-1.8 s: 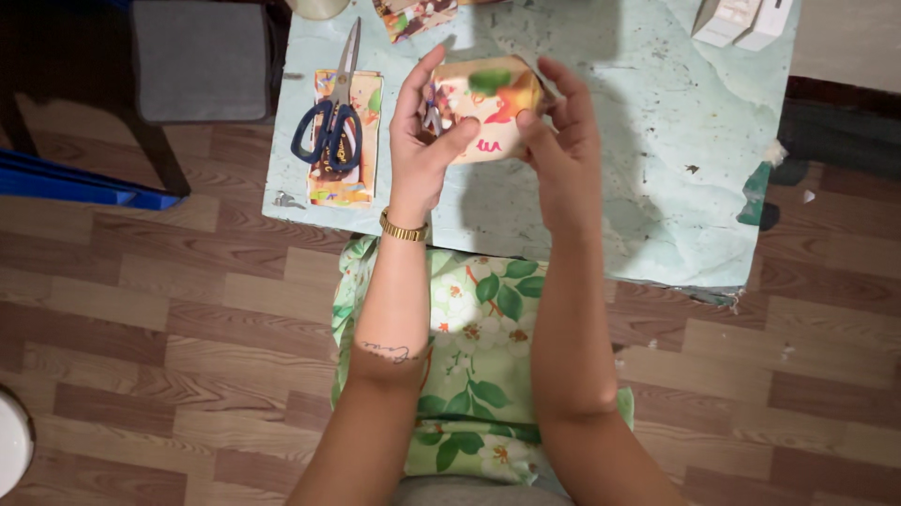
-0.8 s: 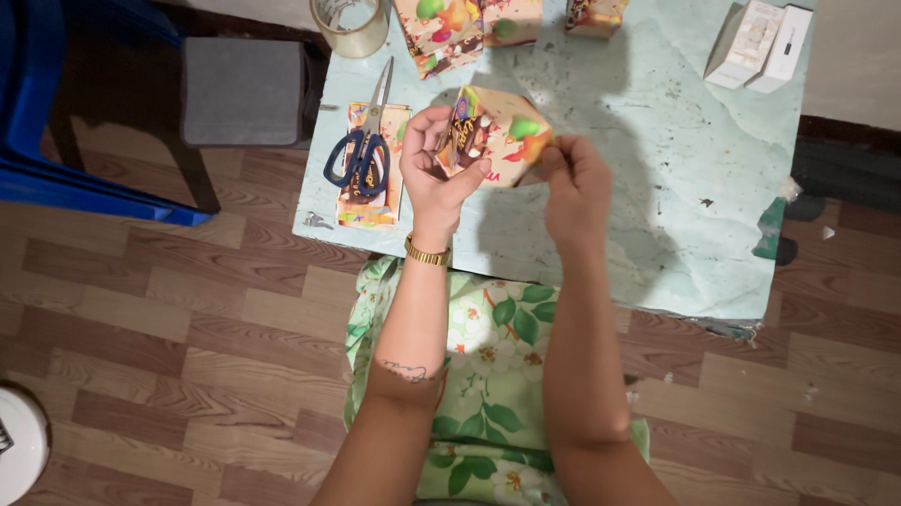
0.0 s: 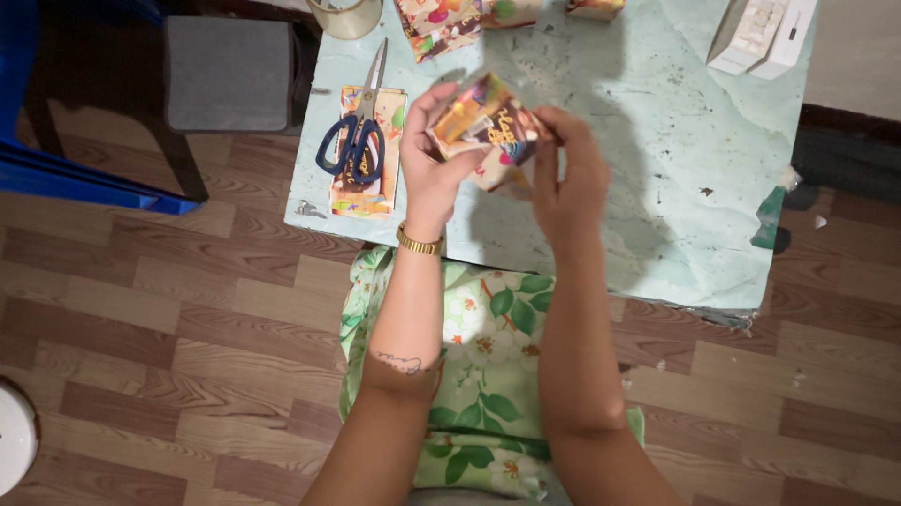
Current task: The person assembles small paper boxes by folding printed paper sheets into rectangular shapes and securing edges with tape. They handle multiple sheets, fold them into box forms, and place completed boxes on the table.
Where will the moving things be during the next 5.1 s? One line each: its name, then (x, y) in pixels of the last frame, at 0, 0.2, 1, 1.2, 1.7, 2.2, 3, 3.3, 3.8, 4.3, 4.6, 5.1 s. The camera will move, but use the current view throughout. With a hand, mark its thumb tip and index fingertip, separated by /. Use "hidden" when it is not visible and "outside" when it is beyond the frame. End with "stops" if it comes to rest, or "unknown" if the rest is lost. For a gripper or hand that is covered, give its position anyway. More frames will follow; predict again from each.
birthday wrapping paper sheet: (486, 131) (496, 137) (546, 142) (558, 140) (561, 129) (528, 121) (534, 100) (531, 100) (530, 105) stops
blue mandala-patterned box: hidden hidden (525, 167) (514, 160) (504, 150) (527, 141) (520, 136) (517, 139) (518, 143) (516, 145) (519, 147) (524, 150)
left hand: (486, 152)/(455, 87) (487, 148)/(455, 84) (491, 134)/(484, 125) (472, 122)/(487, 113) (449, 113)/(467, 92) (478, 118)/(485, 88) (483, 123)/(499, 118) (479, 122)/(495, 115) (482, 125)/(499, 107) (482, 125)/(499, 107) (484, 126)/(501, 110) (491, 130)/(508, 110)
right hand: (547, 137)/(547, 111) (568, 129)/(565, 123) (613, 119)/(601, 128) (636, 122)/(627, 123) (613, 139)/(616, 125) (518, 154)/(556, 99) (510, 158)/(510, 125) (510, 161)/(509, 131) (513, 167)/(508, 131) (514, 164)/(507, 130) (515, 163)/(510, 142) (520, 146)/(518, 137)

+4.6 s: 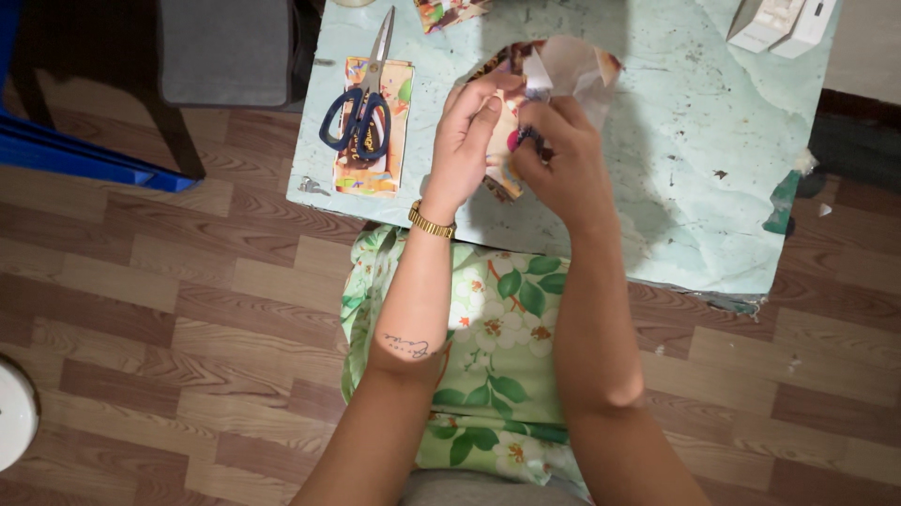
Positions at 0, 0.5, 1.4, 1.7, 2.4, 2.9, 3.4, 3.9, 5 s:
birthday wrapping paper sheet: (542, 82) (547, 82) (556, 114) (539, 110) (558, 103) (549, 78) (537, 90) (565, 110) (559, 132)
blue mandala-patterned box: (531, 124) (537, 127) (537, 118) (522, 120) (532, 118) (544, 131) (723, 129) (739, 138) (739, 138)
left hand: (493, 101)/(510, 84) (500, 105)/(519, 84) (493, 102)/(510, 76) (483, 98)/(492, 72) (495, 95)/(505, 67) (467, 94)/(488, 52) (439, 87)/(463, 57) (454, 88)/(491, 67) (460, 117)/(461, 52)
right hand: (524, 140)/(520, 118) (530, 123)/(529, 113) (671, 112)/(668, 112) (836, 158)/(834, 158) (665, 124)/(677, 117) (521, 152)/(582, 72) (715, 115)/(785, 112) (613, 157)/(656, 84) (631, 177)/(713, 68)

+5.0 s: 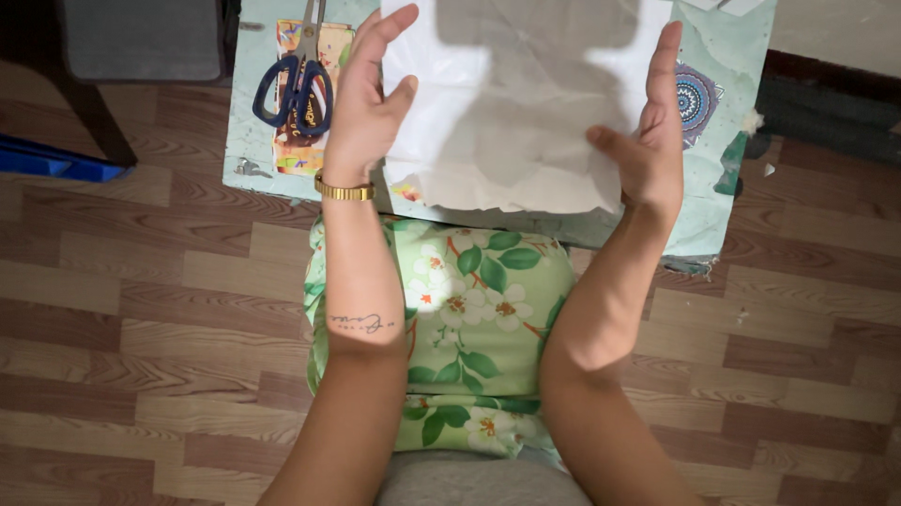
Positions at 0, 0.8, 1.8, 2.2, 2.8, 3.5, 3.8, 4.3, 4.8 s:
birthday wrapping paper sheet: (518, 101) (524, 92) (489, 79) (541, 107) (525, 117) (521, 116) (517, 113) (514, 113) (515, 120)
left hand: (413, 85)/(411, 11) (432, 110)/(411, 25) (382, 83)/outside (436, 128)/(454, 49) (424, 141)/(438, 134) (429, 126)/(421, 121) (423, 128)/(438, 85) (456, 133)/(441, 91) (465, 130)/(428, 61)
right hand: (590, 147)/(666, 33) (622, 96)/(659, 26) (575, 149)/(568, 126) (631, 111)/(615, 118) (602, 146)/(608, 142) (579, 179)/(577, 161) (570, 171)/(604, 135) (560, 181)/(574, 142) (528, 110)/(544, 51)

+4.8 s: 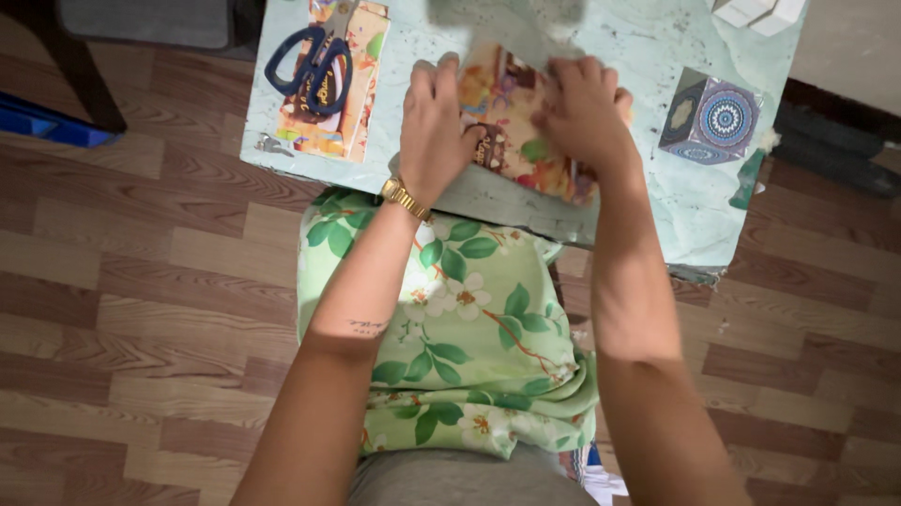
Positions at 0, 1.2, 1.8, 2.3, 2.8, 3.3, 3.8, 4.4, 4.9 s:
birthday wrapping paper sheet: (528, 124) (525, 121) (460, 126) (378, 121) (377, 81) stops
blue mandala-patterned box: (715, 118) (715, 118) (715, 118) (715, 118) (715, 118) (676, 6) outside stops
blue-handled scissors: (321, 48) (321, 48) (325, 36) (339, 44) (333, 49) (306, 53) stops
stack of folded wrapping papers: (332, 80) (332, 80) (350, 53) (365, 51) (343, 77) (317, 85) stops
small gift-wrapped box: hidden hidden hidden hidden hidden outside outside outside (597, 14)
left hand: (480, 128)/(452, 55) (455, 121)/(403, 16) (366, 104)/(333, 33) (369, 81)/(322, 62) (361, 100)/(321, 58) (497, 104)/(501, 52) (494, 88)/(495, 40) (519, 71)/(529, 18) (574, 72)/(594, 28)
right hand: (541, 115)/(562, 58) (538, 147)/(566, 85) (479, 145)/(489, 94) (393, 113)/(409, 66) (469, 94)/(505, 34) (653, 21)/outside outside (534, 2)/outside (620, 32)/outside

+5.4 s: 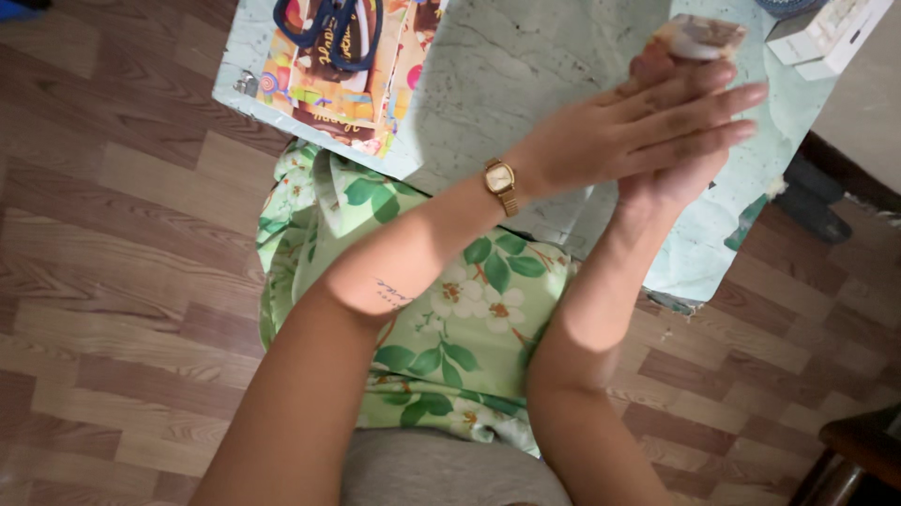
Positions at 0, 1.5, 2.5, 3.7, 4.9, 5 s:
small gift-wrapped box: (697, 49) (612, 64) (606, 67) (622, 75) (605, 73) (600, 67)
left hand: (658, 119)/(723, 109) (628, 93)/(664, 21) (606, 94)/(652, 32) (636, 112)/(674, 20) (621, 112)/(657, 14) (620, 114)/outside
right hand: (735, 94)/(707, 43) (626, 92)/(661, 55) (632, 80)/(641, 79) (775, 180)/(806, 180) (654, 87)/(670, 79) (630, 95)/(657, 84)

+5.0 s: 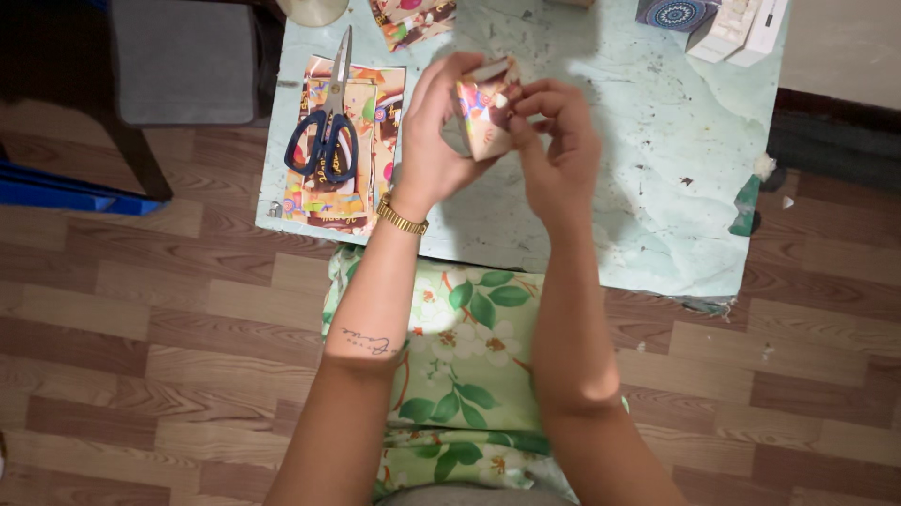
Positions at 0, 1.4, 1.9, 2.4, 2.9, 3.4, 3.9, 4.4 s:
small gift-wrapped box: (489, 111) (499, 119) (495, 119) (501, 120) (494, 136) stops
left hand: (511, 139)/(472, 56) (505, 126)/(510, 77) (502, 123)/(504, 75) (501, 137)/(512, 82) (512, 148)/(504, 103) (515, 147)/(502, 100) (510, 150)/(504, 106) (505, 144)/(506, 108)

